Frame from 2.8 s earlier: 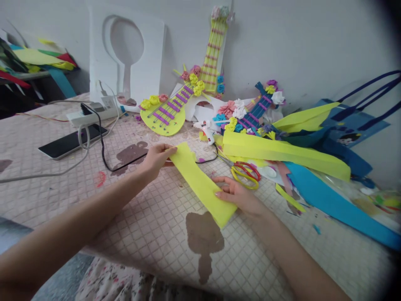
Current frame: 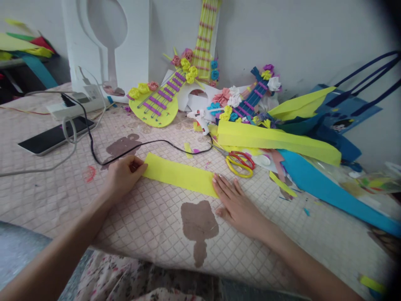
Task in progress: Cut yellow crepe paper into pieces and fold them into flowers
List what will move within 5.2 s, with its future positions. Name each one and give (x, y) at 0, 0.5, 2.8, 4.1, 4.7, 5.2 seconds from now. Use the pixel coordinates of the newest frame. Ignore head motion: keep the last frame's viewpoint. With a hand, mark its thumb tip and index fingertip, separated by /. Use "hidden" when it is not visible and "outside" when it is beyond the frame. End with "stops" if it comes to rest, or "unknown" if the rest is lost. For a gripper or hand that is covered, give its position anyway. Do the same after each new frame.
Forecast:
short yellow crepe paper strip: (182, 176) (182, 176) (196, 154) (198, 202) (209, 177) (192, 174)
right hand: (215, 210)/(214, 180) (227, 186)/(221, 168) (241, 169)/(229, 144) (202, 193)/(195, 190) (218, 174)/(214, 171) (205, 176)/(205, 180)

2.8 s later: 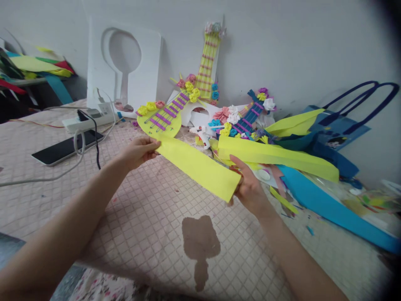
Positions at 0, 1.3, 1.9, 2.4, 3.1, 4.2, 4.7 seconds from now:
short yellow crepe paper strip: (199, 168) (200, 217) (211, 190) (194, 188) (200, 183) (202, 185) (199, 183)
left hand: (163, 145)/(159, 147) (187, 169)/(182, 170) (179, 164)/(175, 165) (185, 168)/(181, 169) (194, 172)/(189, 173) (193, 178)/(193, 174) (190, 169)/(187, 173)
right hand: (242, 184)/(230, 159) (204, 208)/(198, 204) (220, 188)/(215, 184) (208, 190)/(207, 193) (212, 181)/(212, 186) (213, 182)/(216, 189) (216, 178)/(212, 187)

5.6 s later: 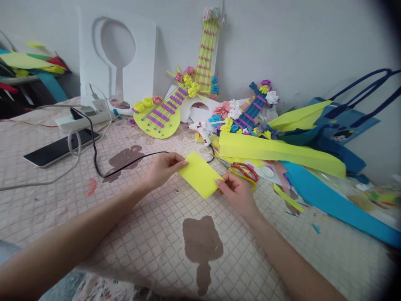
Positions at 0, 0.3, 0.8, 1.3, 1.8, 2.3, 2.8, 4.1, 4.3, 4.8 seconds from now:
short yellow crepe paper strip: (201, 175) (203, 176) (204, 176) (201, 181) (200, 182) (196, 179) (194, 178) (190, 177) (190, 176) (197, 171)
left hand: (188, 164)/(186, 166) (188, 165)/(186, 167) (191, 167)/(190, 160) (192, 168)/(188, 169) (189, 172)/(185, 174) (186, 169)/(183, 171) (185, 168)/(181, 169) (181, 167)/(178, 168) (181, 167)/(178, 168) (185, 160)/(180, 162)
right hand: (216, 181)/(220, 187) (220, 179)/(220, 172) (220, 178)/(222, 181) (217, 180)/(219, 182) (220, 176)/(222, 171) (227, 176)/(222, 165) (212, 191)/(208, 168) (201, 207)/(197, 180) (205, 198)/(205, 172) (227, 171)/(216, 166)

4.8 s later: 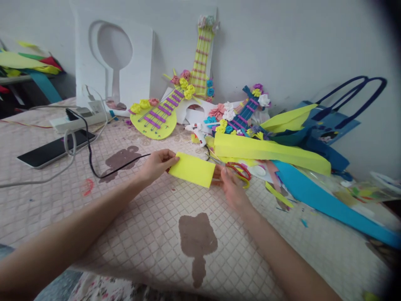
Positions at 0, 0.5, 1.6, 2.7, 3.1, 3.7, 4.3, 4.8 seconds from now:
short yellow crepe paper strip: (192, 171) (195, 172) (197, 169) (197, 175) (200, 181) (203, 168) (200, 173) (200, 172)
left hand: (181, 159)/(176, 162) (183, 160)/(178, 163) (186, 162)/(180, 165) (184, 162)/(180, 167) (188, 167)/(186, 170) (184, 161)/(188, 166) (185, 162)/(187, 167) (185, 164)/(184, 167)
right hand: (221, 169)/(211, 166) (215, 173)/(210, 177) (211, 178)/(213, 181) (211, 182)/(214, 184) (217, 174)/(219, 180) (217, 176)/(220, 180) (215, 177)/(216, 179) (215, 176)/(216, 179)

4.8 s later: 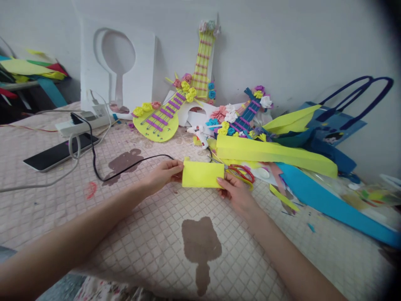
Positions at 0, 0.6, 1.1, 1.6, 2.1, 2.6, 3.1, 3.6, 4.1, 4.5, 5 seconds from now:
short yellow crepe paper strip: (203, 175) (202, 175) (199, 180) (192, 181) (194, 186) (204, 178) (205, 182) (204, 184) (201, 183) (193, 198) (192, 194)
left hand: (187, 167)/(186, 170) (185, 163)/(188, 168) (188, 173)/(192, 165) (192, 179)/(194, 169) (199, 184)/(198, 173) (183, 182)/(189, 175) (190, 176)/(191, 171) (202, 177)/(200, 179) (200, 175)/(197, 177) (203, 169)/(201, 175) (206, 179)/(201, 181)
right hand: (218, 179)/(219, 182) (217, 180)/(218, 181) (216, 183)/(217, 186) (200, 205)/(212, 168) (208, 191)/(209, 169) (234, 169)/(233, 165) (232, 170)/(231, 165) (234, 170)/(231, 164) (256, 176)/(220, 165) (211, 186)/(212, 190) (211, 186)/(213, 192)

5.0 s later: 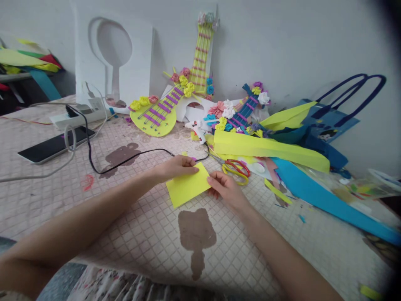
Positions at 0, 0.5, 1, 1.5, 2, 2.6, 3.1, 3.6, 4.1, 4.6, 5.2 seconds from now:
short yellow crepe paper strip: (189, 186) (185, 187) (208, 162) (204, 168) (195, 155) (183, 136) (183, 136) (186, 138) (187, 139) (190, 142) (190, 141)
scissors with red and yellow handles: (229, 167) (229, 167) (229, 167) (229, 167) (229, 167) (230, 161) (218, 178) (211, 180) (211, 179) (213, 178) (216, 177)
left hand: (203, 171)/(198, 174) (203, 167)/(198, 172) (196, 164)/(198, 164) (200, 164)/(201, 162) (189, 155)/(190, 152) (175, 137)/(175, 134) (176, 137)/(175, 135) (178, 139)/(178, 136) (180, 140)/(180, 137) (183, 141)/(185, 139) (184, 141)/(187, 139)
right hand: (208, 178)/(209, 184) (203, 183)/(208, 189) (226, 166)/(226, 172) (222, 166)/(219, 170) (234, 173)/(237, 170) (227, 178)/(220, 167) (234, 179)/(199, 188) (228, 176)/(196, 202) (228, 175)/(192, 200) (230, 174)/(194, 196) (231, 174)/(208, 199)

